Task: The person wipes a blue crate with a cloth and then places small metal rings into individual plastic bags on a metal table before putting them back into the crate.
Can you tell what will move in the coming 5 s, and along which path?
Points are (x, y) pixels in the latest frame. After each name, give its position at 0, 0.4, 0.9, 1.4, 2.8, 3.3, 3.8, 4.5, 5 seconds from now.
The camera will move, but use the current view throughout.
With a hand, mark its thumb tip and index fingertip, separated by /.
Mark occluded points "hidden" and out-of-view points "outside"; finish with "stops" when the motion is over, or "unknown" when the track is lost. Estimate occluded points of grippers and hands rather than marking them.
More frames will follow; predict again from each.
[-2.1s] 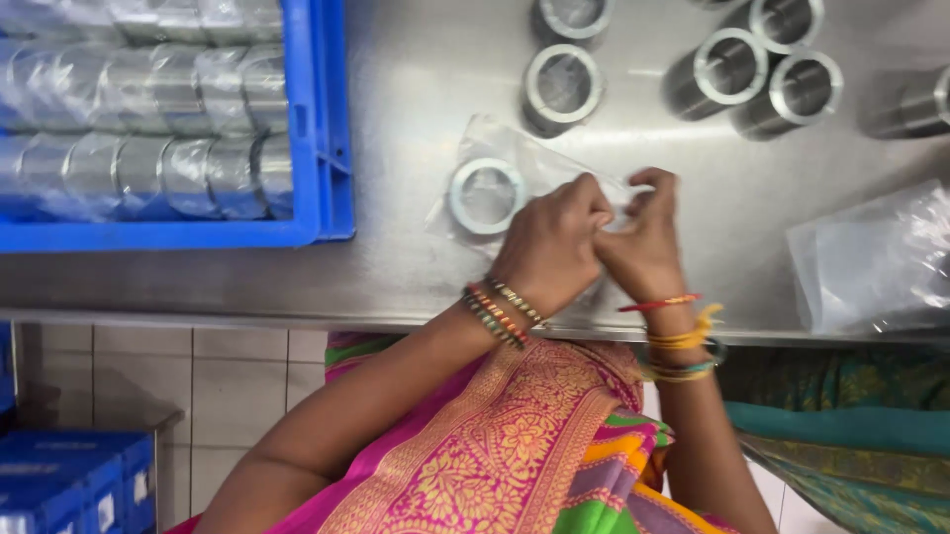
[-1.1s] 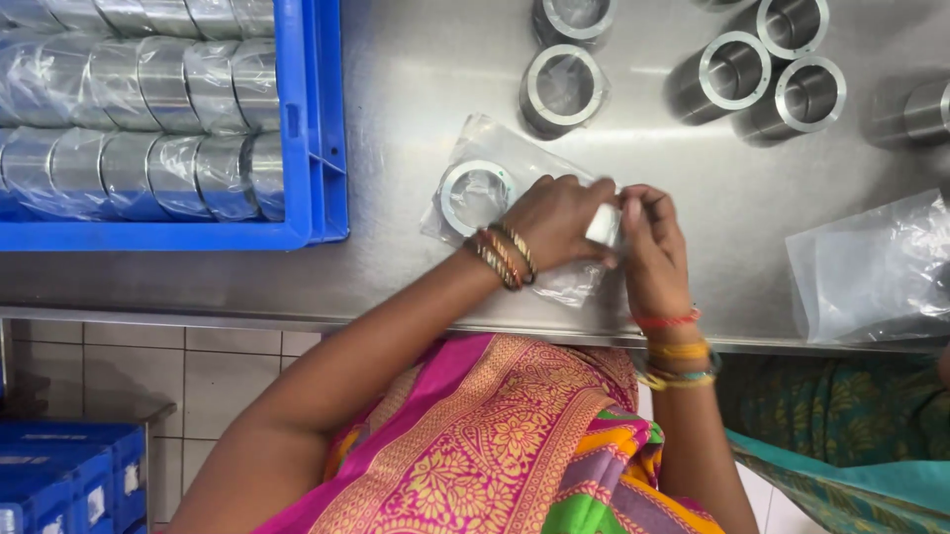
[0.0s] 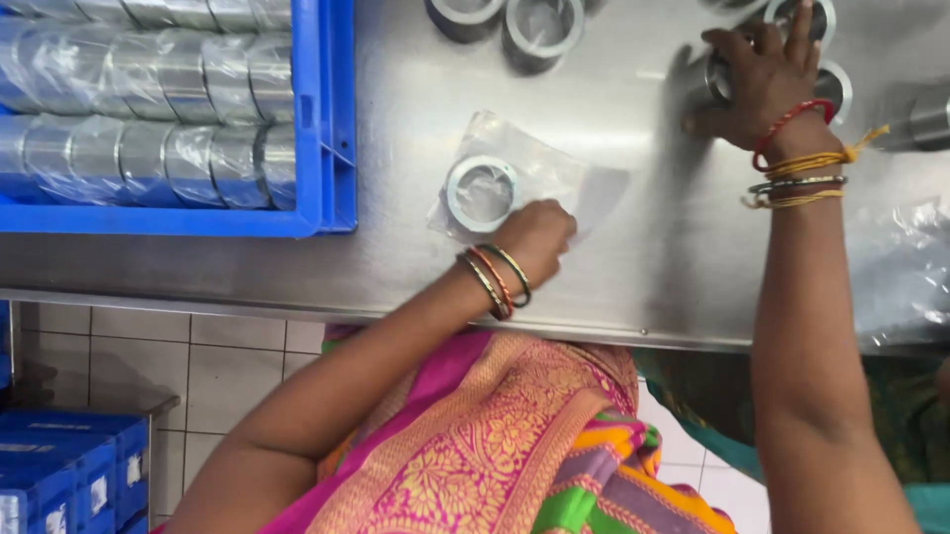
metal ring: (730, 77) (697, 240) (617, 282) (544, 250) (653, 227) (611, 91) stops
metal ring: (824, 93) (824, 93) (824, 93) (824, 93) (824, 93) (814, 113) (722, 258) (647, 289) (624, 273)
small clear plastic bag: (586, 200) (599, 251) (597, 259) (608, 229) (646, 229) hidden hidden hidden hidden
small clear plastic bag: hidden hidden hidden hidden hidden hidden (621, 244) (640, 255) (612, 234)
left hand: (554, 247)/(559, 244) (596, 247)/(593, 233) (593, 239)/(592, 238) (599, 261)/(604, 245) (648, 224)/(639, 164) (608, 269)/(616, 254) (613, 268)/(607, 258) (633, 257)/(629, 236) (622, 241)/(621, 231)
right hand: (687, 131)/(707, 43) (649, 245)/(717, 189) (649, 282)/(641, 224) (599, 252)/(628, 224) (665, 223)/(680, 198) (772, 122)/(861, 63) (706, 248)/(753, 195) (654, 277)/(661, 245) (592, 232)/(619, 196)

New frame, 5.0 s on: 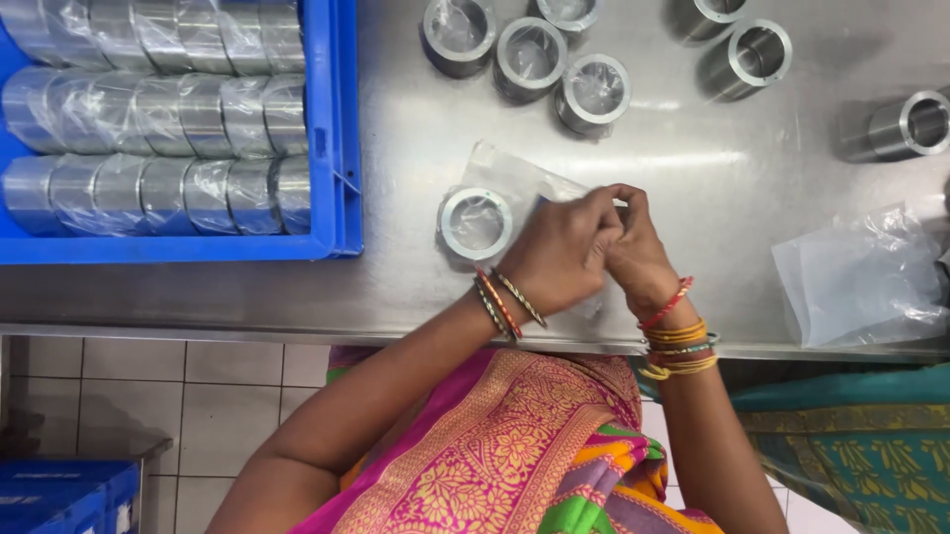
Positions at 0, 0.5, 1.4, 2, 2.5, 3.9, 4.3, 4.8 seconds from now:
metal ring: (616, 258) (581, 231) (638, 171) stops
metal ring: (750, 58) (750, 58) (750, 58) (719, 147) (709, 257) (648, 325) (648, 319) (746, 319)
small clear plastic bag: (601, 230) (616, 220) (636, 177) hidden hidden hidden hidden hidden
small clear plastic bag: hidden hidden hidden hidden (600, 261) (610, 277) (622, 258) (624, 270)
left hand: (611, 233)/(610, 222) (608, 173)/(599, 167) (644, 248)/(627, 187) (598, 264)/(596, 249) (610, 259)/(612, 237) (615, 232)/(605, 233) (653, 268)/(620, 239) (626, 267)/(619, 251)
right hand: (581, 230)/(606, 196) (655, 255)/(659, 193) (658, 181)/(669, 169) (681, 162)/(740, 119) (660, 262)/(730, 211) (691, 333)/(680, 266) (665, 334)/(641, 276) (774, 309)/(728, 280)

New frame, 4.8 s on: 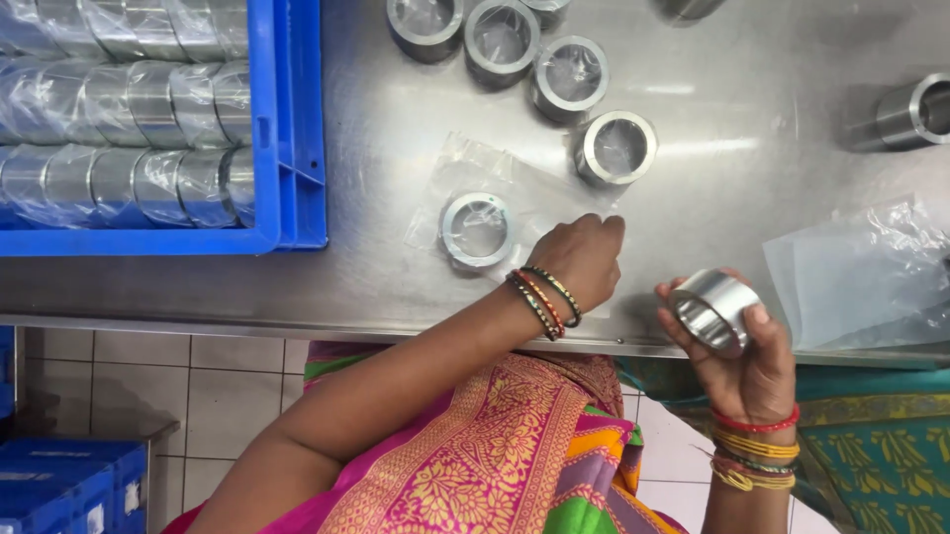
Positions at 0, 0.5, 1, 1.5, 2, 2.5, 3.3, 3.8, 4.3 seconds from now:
metal ring: (714, 310) (616, 290) (621, 284) (626, 278) (632, 272) (654, 256) (664, 100) stops
metal ring: (689, 6) (689, 6) (689, 6) (689, 6) (689, 6) (689, 6) outside (656, 258) hidden
small clear plastic bag: (606, 260) (612, 281) (592, 220) (610, 236) (627, 269) (655, 256) hidden hidden hidden
small clear plastic bag: hidden hidden hidden hidden hidden hidden (590, 225) (603, 236) (613, 262)
left hand: (608, 256)/(602, 239) (605, 276)/(606, 257) (599, 266)/(614, 216) (591, 203)/(583, 192) (606, 273)/(622, 211) (635, 257)/(617, 213) (598, 244)/(580, 244) (604, 236)/(601, 238) (603, 276)/(600, 248)
right hand: (752, 302)/(709, 271) (626, 285)/(632, 262) (579, 218)/(617, 194) (668, 277)/(694, 209) (629, 259)/(649, 230) (670, 246)/(694, 223) (685, 42)/outside (683, 259)/(687, 210) (606, 261)/(636, 231)

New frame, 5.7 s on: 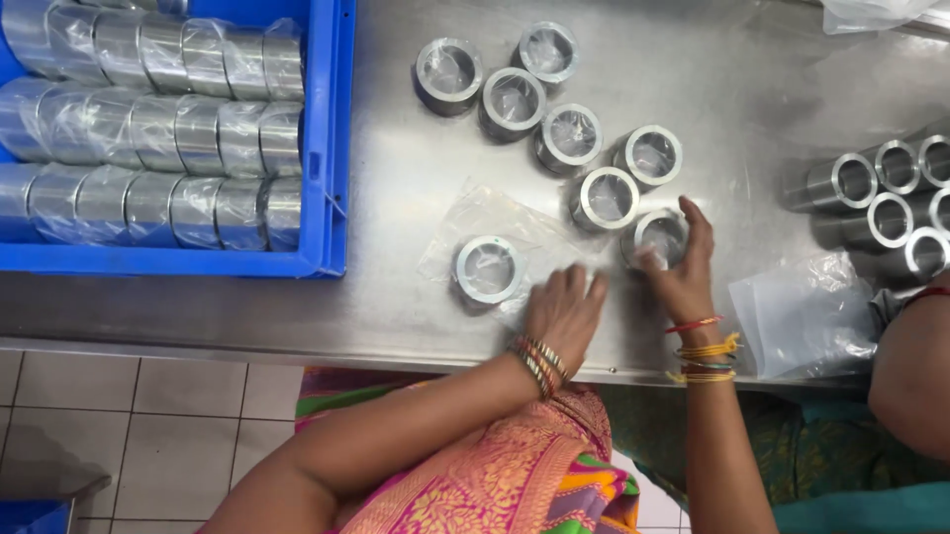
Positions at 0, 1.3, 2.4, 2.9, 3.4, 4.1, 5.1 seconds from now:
metal ring: (658, 240) (590, 110) stops
metal ring: (839, 182) (773, 209) (577, 287) (585, 274) (594, 261) (567, 171) (567, 171)
metal ring: (888, 168) (888, 168) (888, 168) (888, 168) (888, 168) (777, 169) (619, 286)
small clear plastic bag: hidden (571, 267) (577, 270) (586, 259) (590, 265) (567, 171) (567, 171)
left hand: (592, 315)/(602, 277) (569, 298)/(573, 286) (566, 266)/(560, 252) (570, 214)/(569, 212) (567, 290)/(585, 228) (573, 292)/(574, 273) (584, 274)/(561, 264)
right hand: (637, 248)/(681, 204) (737, 243)/(794, 184) (578, 275)/(585, 262) (589, 262)/(597, 232) (588, 241)/(610, 228) (731, 190)/(749, 122) (645, 291)/(626, 253)

